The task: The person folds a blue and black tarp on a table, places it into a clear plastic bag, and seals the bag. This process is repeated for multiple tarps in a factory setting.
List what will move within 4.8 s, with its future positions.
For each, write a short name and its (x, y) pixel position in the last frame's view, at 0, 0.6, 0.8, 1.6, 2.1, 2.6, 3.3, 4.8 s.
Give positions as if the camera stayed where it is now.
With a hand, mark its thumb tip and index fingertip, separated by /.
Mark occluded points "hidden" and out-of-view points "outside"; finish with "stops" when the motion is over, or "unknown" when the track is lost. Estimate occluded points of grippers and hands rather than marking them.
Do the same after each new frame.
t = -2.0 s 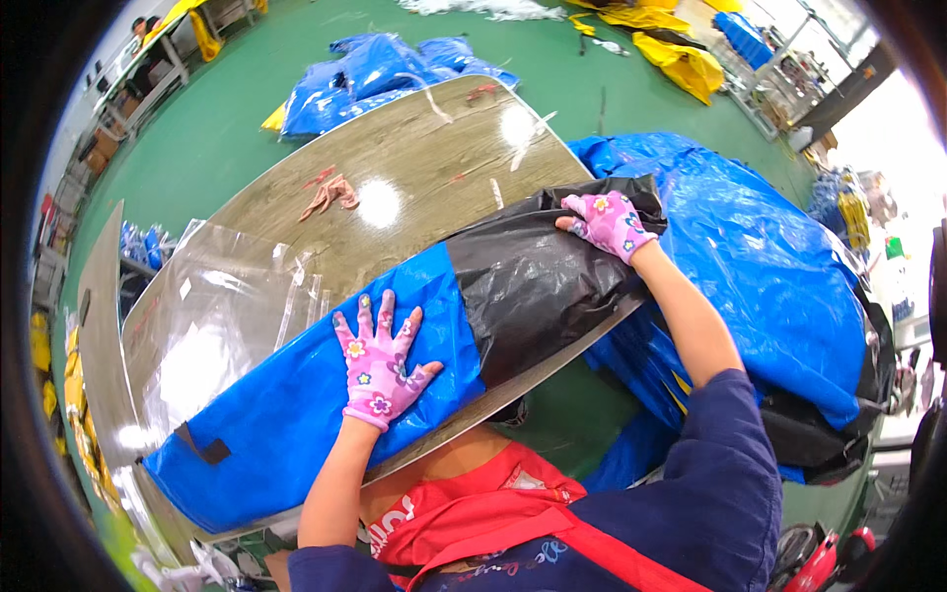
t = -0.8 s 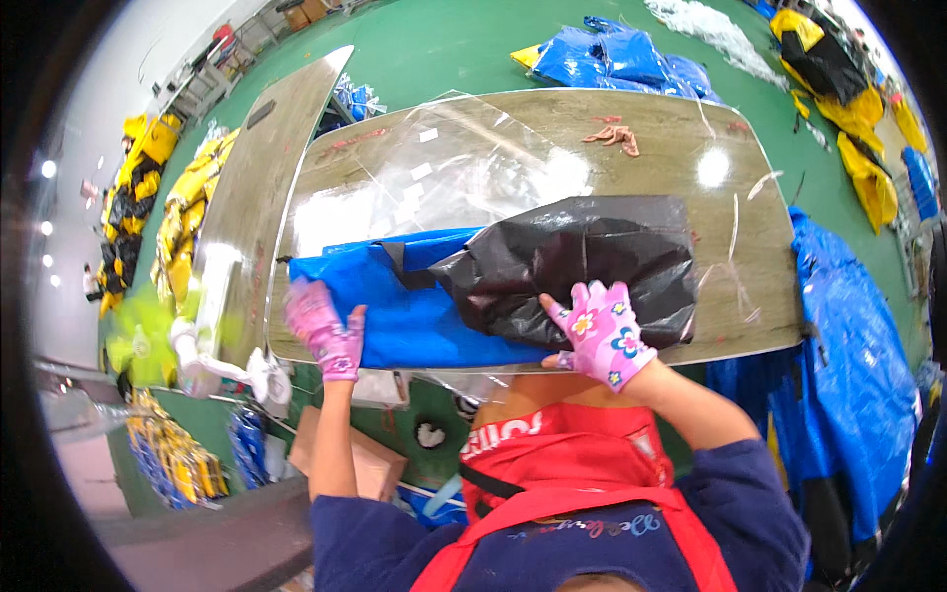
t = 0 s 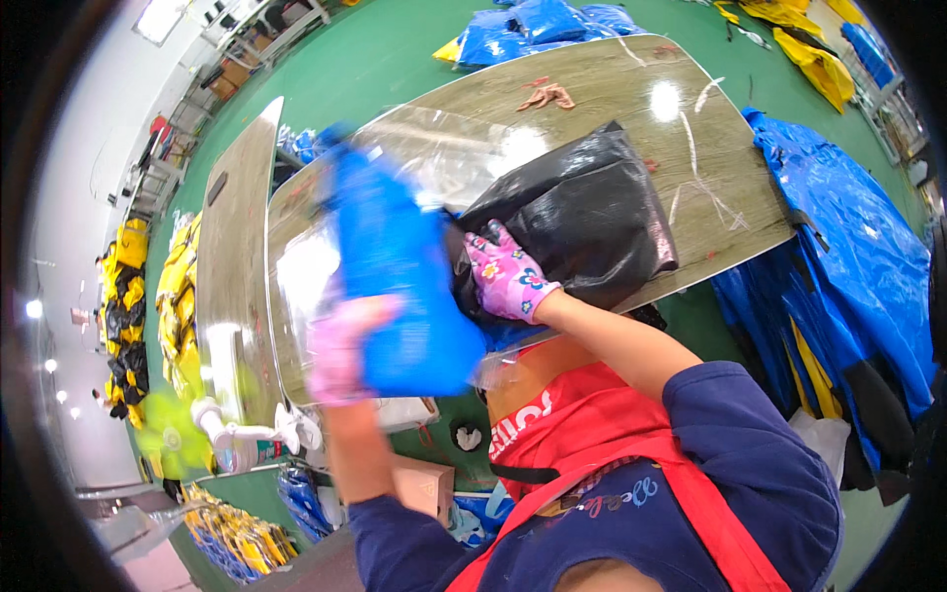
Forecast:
blue and black tarp: (481, 259) (576, 212) (579, 224) (607, 313) (592, 294) (635, 303) (669, 278) (570, 361)
clear plastic bag: hidden hidden hidden hidden hidden (416, 216) (452, 249) (470, 243)
left hand: (393, 300)/(400, 245) (650, 248)/(661, 219) (604, 218)/(613, 203) (587, 242)/(572, 212) (628, 352)/(605, 307) (531, 109)/(520, 93) (454, 234)/(447, 214) (506, 317)/(500, 282)
right hand: (482, 282)/(466, 249) (622, 280)/(621, 240) (642, 232)/(666, 218) (691, 287)/(681, 266) (664, 361)/(662, 309) (695, 349)/(686, 322) (728, 312)/(719, 291) (645, 364)/(644, 346)

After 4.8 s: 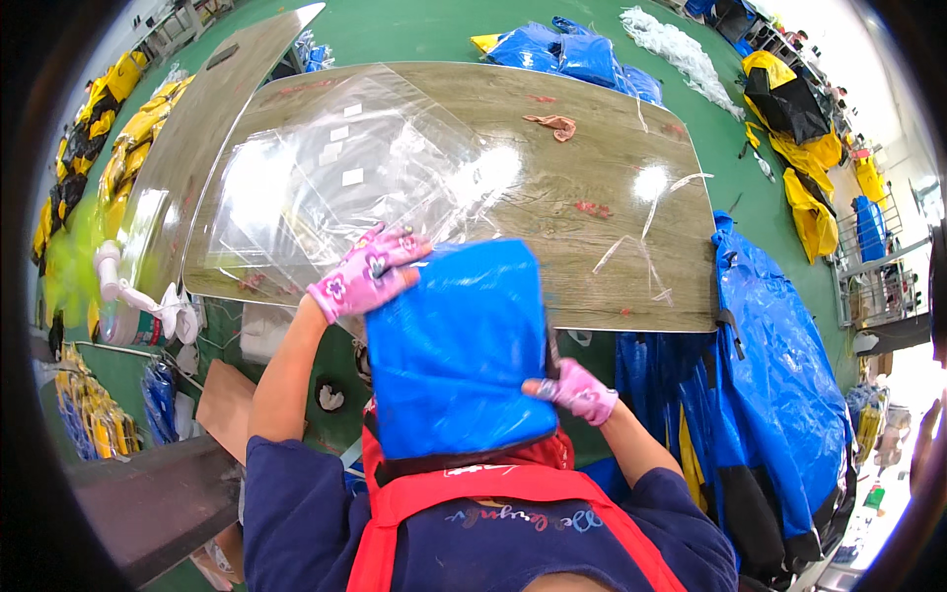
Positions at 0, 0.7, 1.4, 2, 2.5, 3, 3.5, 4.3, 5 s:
blue and black tarp: (459, 349) (463, 358) (451, 354) (456, 363) (476, 360) (463, 358) (471, 358) (455, 357) (463, 361)
clear plastic bag: (422, 200) (447, 206) (449, 202) (474, 234) (473, 244) (460, 235) (467, 225) (450, 266) (472, 274)
left hand: (419, 279)/(429, 247) (420, 316)/(423, 263) (430, 326)/(425, 281) (396, 358)/(391, 325) (411, 351)/(409, 337) (427, 394)/(376, 343) (436, 359)/(436, 314) (409, 393)/(403, 376) (398, 343)/(395, 325)
right hand: (528, 384)/(532, 370) (526, 277)/(527, 261) (513, 290)/(513, 270) (524, 359)/(529, 352) (535, 354)/(539, 337) (515, 366)/(566, 328) (524, 290)/(546, 276) (541, 377)/(531, 362) (521, 355)/(527, 314)

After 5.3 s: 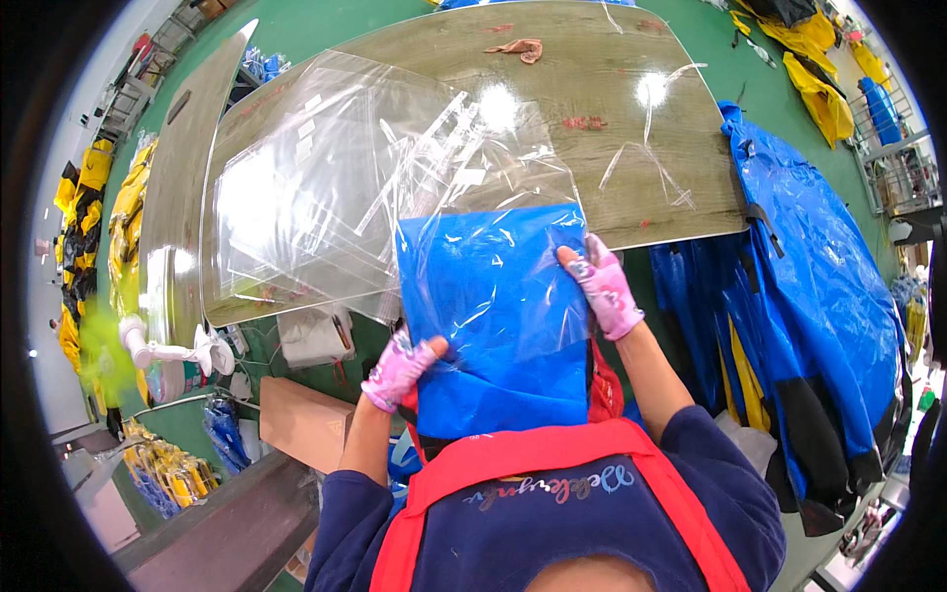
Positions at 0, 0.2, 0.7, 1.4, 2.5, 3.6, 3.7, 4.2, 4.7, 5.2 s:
blue and black tarp: (496, 321) (487, 329) (463, 330) (487, 319) (484, 320) (471, 290) (454, 273) (516, 181) (538, 153) (554, 63)
clear plastic bag: (488, 244) (482, 258) (463, 273) (486, 270) (478, 274) (458, 264) (431, 242) (480, 163) (515, 138) (539, 42)
left hand: (432, 329)/(423, 303) (418, 309)/(411, 285) (390, 277)/(392, 268) (458, 398)/(425, 351) (419, 252)/(410, 240) (463, 389)/(434, 347) (459, 364)/(426, 332) (486, 239)/(465, 201) (721, 328)/(730, 249) (533, 200)/(502, 163)
right hand: (551, 277)/(550, 257) (558, 303)/(553, 287) (557, 288)/(557, 295) (558, 408)/(568, 323) (559, 277)/(559, 276) (559, 378)/(570, 312) (631, 364)/(620, 253) (599, 247)/(625, 207) (623, 243)/(644, 210) (688, 183)/(664, 154)

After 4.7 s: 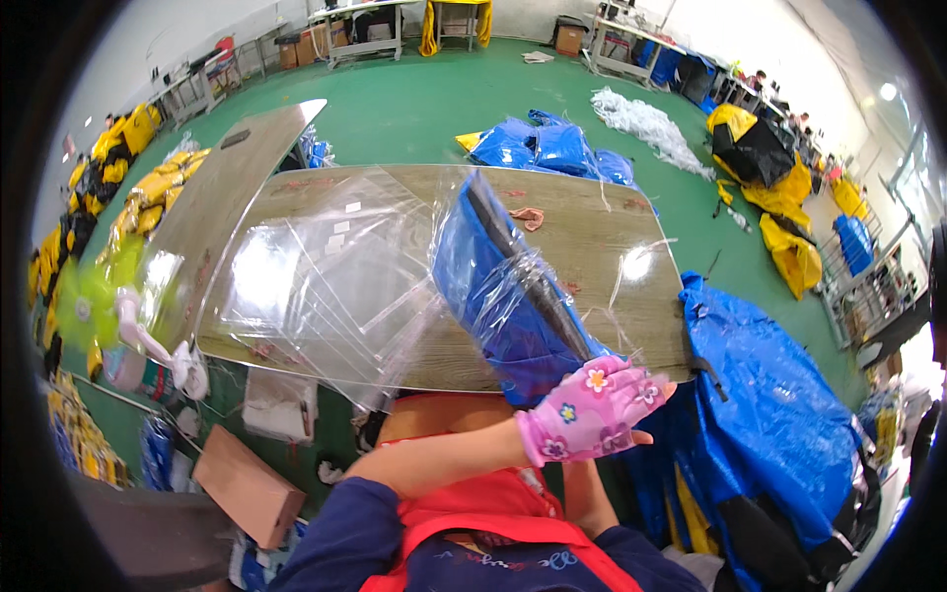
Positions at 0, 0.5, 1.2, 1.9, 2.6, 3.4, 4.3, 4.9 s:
blue and black tarp: (521, 303) (546, 235) (500, 296) (500, 283) (455, 408) (459, 400) (457, 404) (480, 374)
clear plastic bag: (506, 289) (540, 217) (496, 304) (497, 277) (454, 391) (460, 382) (458, 401) (480, 366)
left hand: (643, 433)/(654, 376) (511, 334)/(494, 303) (508, 314)/(514, 268) (333, 210)/(379, 191) (382, 263)/(402, 277) (376, 266)/(393, 274) (365, 306)/(387, 294) (442, 299)/(431, 248)
right hand: (576, 382)/(598, 358) (631, 334)/(618, 314) (583, 326)/(627, 276) (688, 239)/(674, 217) (516, 266)/(519, 267) (548, 189)/(554, 181) (542, 347)/(531, 333) (532, 303)/(525, 276)

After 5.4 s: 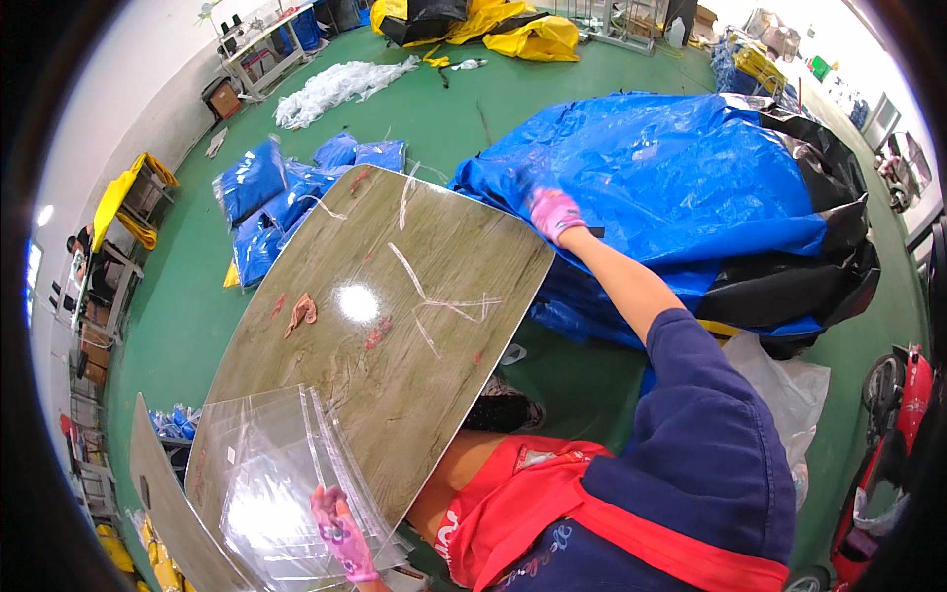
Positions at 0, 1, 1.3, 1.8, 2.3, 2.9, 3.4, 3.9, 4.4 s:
blue and black tarp: (688, 185) (540, 349) (524, 394) (355, 440) (348, 423) (309, 418) (273, 456) (342, 459) (365, 484)
left hand: (339, 505)/(322, 487) (304, 410)/(303, 412) (263, 452)/(255, 448) (235, 566)/(229, 568) (345, 416)/(316, 392) (373, 391)/(344, 366) (337, 433)/(311, 413) (316, 525)/(297, 516) outside
right hand: (521, 194)/(531, 184) outside/(458, 591) (713, 153)/(739, 131) (551, 130)/(551, 106) (450, 205)/(452, 203) (349, 271)/(344, 243) (230, 326)/(200, 338) (451, 345)/(414, 367) (499, 412)/(479, 386)

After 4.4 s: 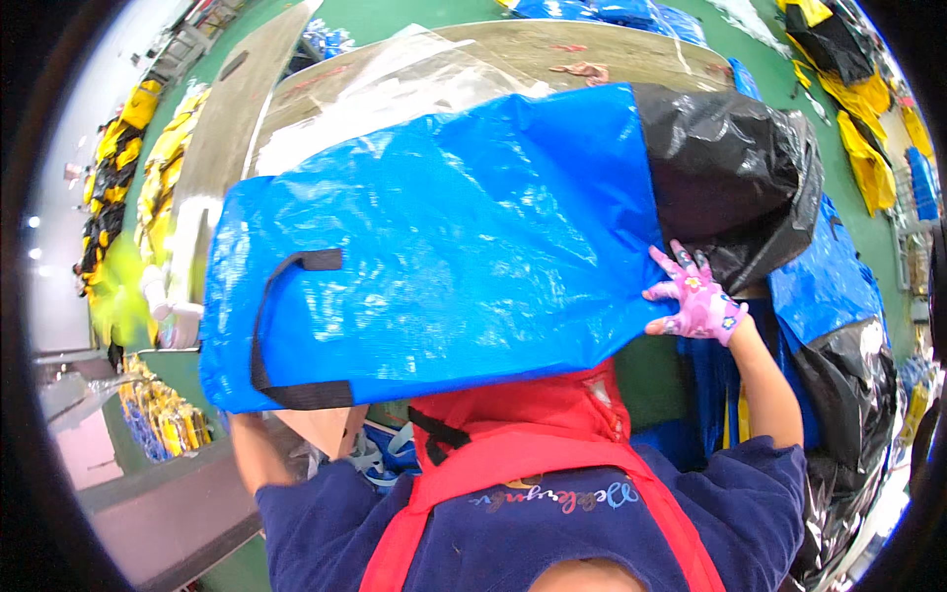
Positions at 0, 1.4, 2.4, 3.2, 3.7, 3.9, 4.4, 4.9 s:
blue and black tarp: (496, 244) (561, 233) (468, 221) (523, 213) (557, 202) (550, 201) (551, 201) (411, 212)
left hand: (260, 311)/(255, 293) (598, 218)/(617, 184) (254, 325)/(253, 296) (317, 240)/(292, 215) (492, 226)/(486, 178) (556, 209)/(544, 154) (637, 195)/(642, 157) (492, 302)/(505, 263)
right hand: (645, 334)/(648, 297) (665, 326)/(666, 287) (642, 173)/(655, 165) (624, 174)/(653, 170) (705, 162)/(721, 160) (696, 165)/(709, 164) (756, 211)/(750, 203) (534, 231)/(502, 205)

